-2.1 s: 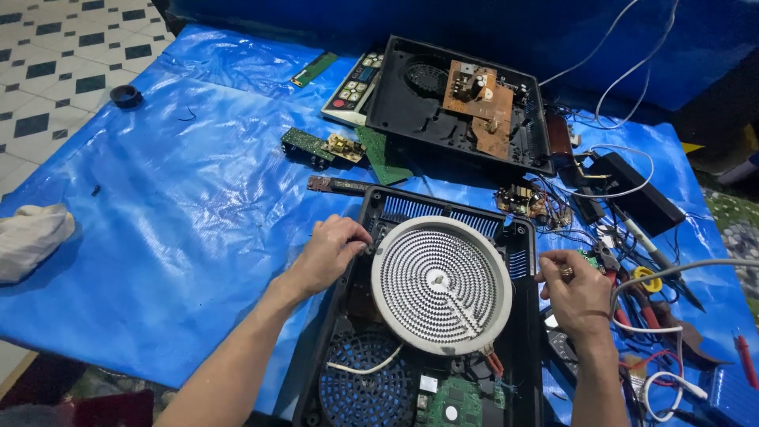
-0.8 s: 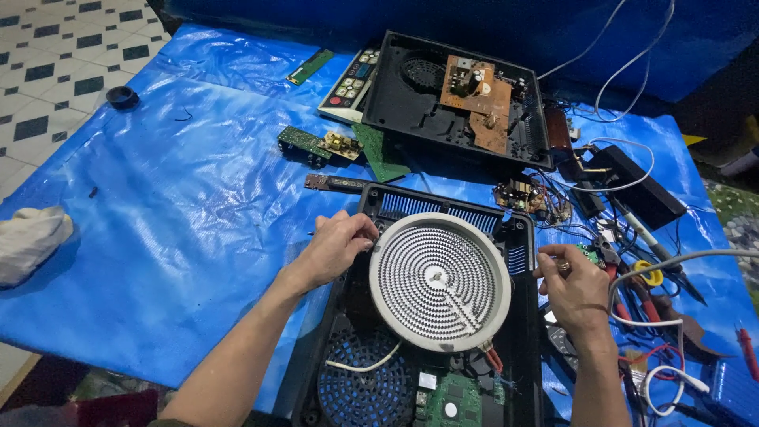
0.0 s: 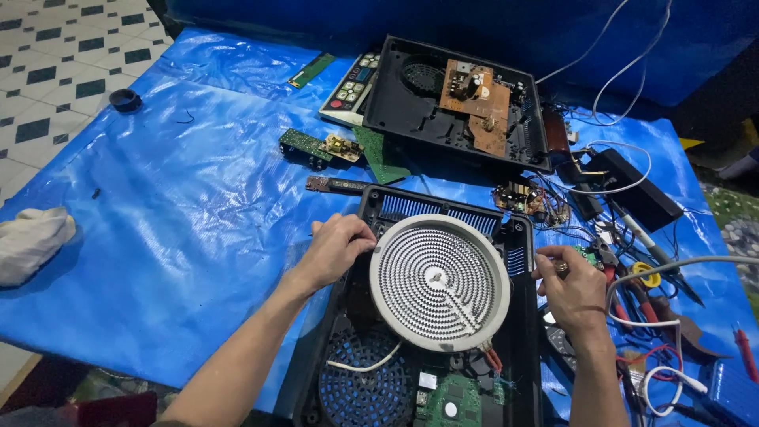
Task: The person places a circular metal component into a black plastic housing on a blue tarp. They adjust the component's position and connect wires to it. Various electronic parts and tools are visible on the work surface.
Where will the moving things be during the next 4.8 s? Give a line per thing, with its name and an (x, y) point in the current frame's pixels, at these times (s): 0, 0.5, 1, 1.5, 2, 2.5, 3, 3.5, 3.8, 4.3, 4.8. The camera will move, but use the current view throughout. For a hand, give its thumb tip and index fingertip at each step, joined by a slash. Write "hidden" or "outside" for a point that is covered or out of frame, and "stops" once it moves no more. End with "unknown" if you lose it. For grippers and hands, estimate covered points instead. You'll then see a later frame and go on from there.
small metal screwdriver: (560, 268) (565, 266) (578, 236) (387, 209) (386, 216) (384, 217) stops
right hand: (543, 256)/(539, 253) (544, 256)/(550, 247) (560, 237)/(550, 223) (386, 193)/(385, 187) (391, 198)/(390, 192) (389, 199)/(386, 192) (377, 211)/(375, 192) (375, 211)/(376, 197) (377, 216)/(373, 202) (377, 217)/(372, 189) (377, 215)/(373, 195)

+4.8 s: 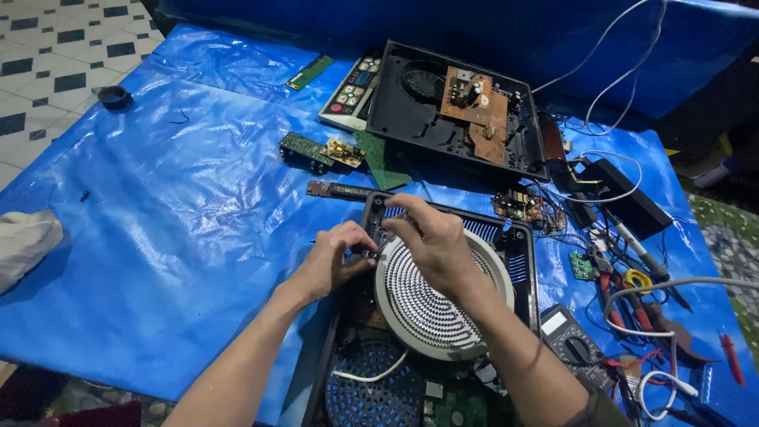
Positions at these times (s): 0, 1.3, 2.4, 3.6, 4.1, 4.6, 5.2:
small metal screwdriver: (391, 232) (403, 229) (395, 228) (404, 217) (530, 242) (540, 267) (530, 225)
left hand: (377, 264)/(375, 253) (375, 263)/(373, 255) (374, 265)/(373, 254) (300, 223)/(301, 217) (318, 235)/(314, 238) (347, 221)/(356, 214) (503, 232)/(513, 227)
right hand: (388, 225)/(384, 205) (398, 214)/(411, 217) (380, 221)/(389, 216) (388, 210)/(402, 207) (552, 213)/(543, 218) (548, 250)/(542, 257) (517, 231)/(515, 225)

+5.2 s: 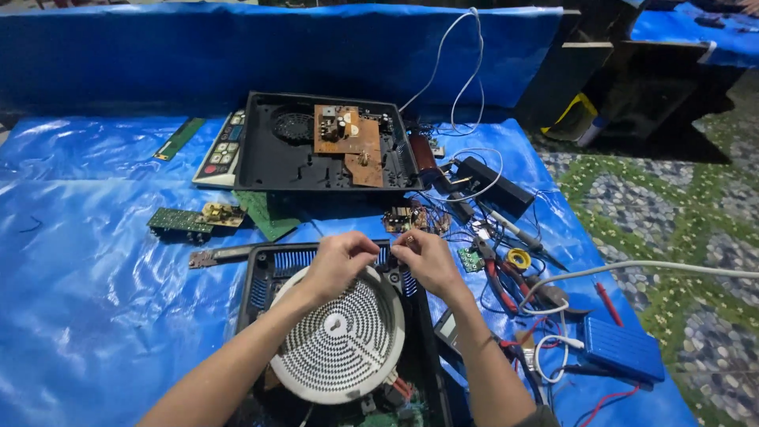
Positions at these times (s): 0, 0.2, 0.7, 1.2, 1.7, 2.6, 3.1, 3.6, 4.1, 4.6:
small metal screwdriver: (403, 242) (413, 238) (416, 234) (420, 231) (414, 226) (420, 225) (423, 224) (423, 225) (410, 232) (409, 234)
left hand: (376, 258)/(382, 252) (377, 263)/(383, 256) (379, 264)/(384, 260) (376, 267)/(384, 264) (375, 270)/(380, 269) (384, 266)/(376, 269) (376, 267)/(379, 273) (375, 268)/(379, 273) (376, 267)/(380, 269) (295, 241)/(292, 230)
right hand: (392, 251)/(391, 245) (403, 243)/(401, 238) (406, 239)/(404, 235) (407, 235)/(406, 231) (407, 230)/(407, 226) (417, 228)/(409, 228) (420, 229)/(413, 223) (420, 228)/(413, 225) (405, 235)/(402, 234) (415, 220)/(409, 220)

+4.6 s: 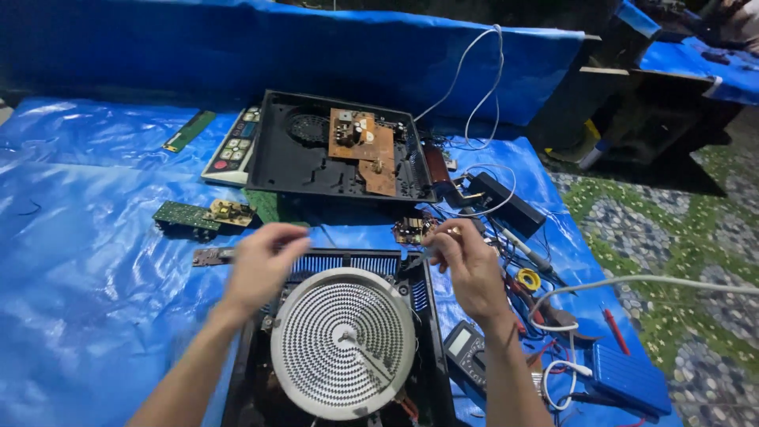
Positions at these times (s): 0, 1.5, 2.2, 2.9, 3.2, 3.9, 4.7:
small metal screwdriver: (432, 247) (410, 245) (409, 240) hidden hidden hidden hidden
left hand: (311, 244)/(308, 233) (260, 262)/(258, 253) stops
right hand: (439, 233)/(432, 232) (408, 221)/(410, 225) (420, 231)/(410, 229) (391, 273)/(388, 277) (390, 278)/(388, 279) (390, 274)/(386, 277) (386, 280)/(395, 282)

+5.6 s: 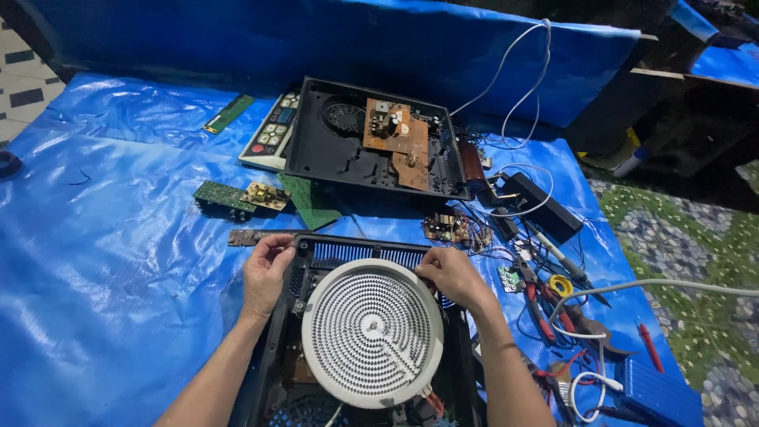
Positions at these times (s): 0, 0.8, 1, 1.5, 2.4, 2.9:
right hand: (418, 271)/(417, 274) (415, 267)/(416, 276) (416, 274)/(417, 278) (418, 275)/(418, 275) (449, 228)/(444, 229) (446, 229)/(442, 230)

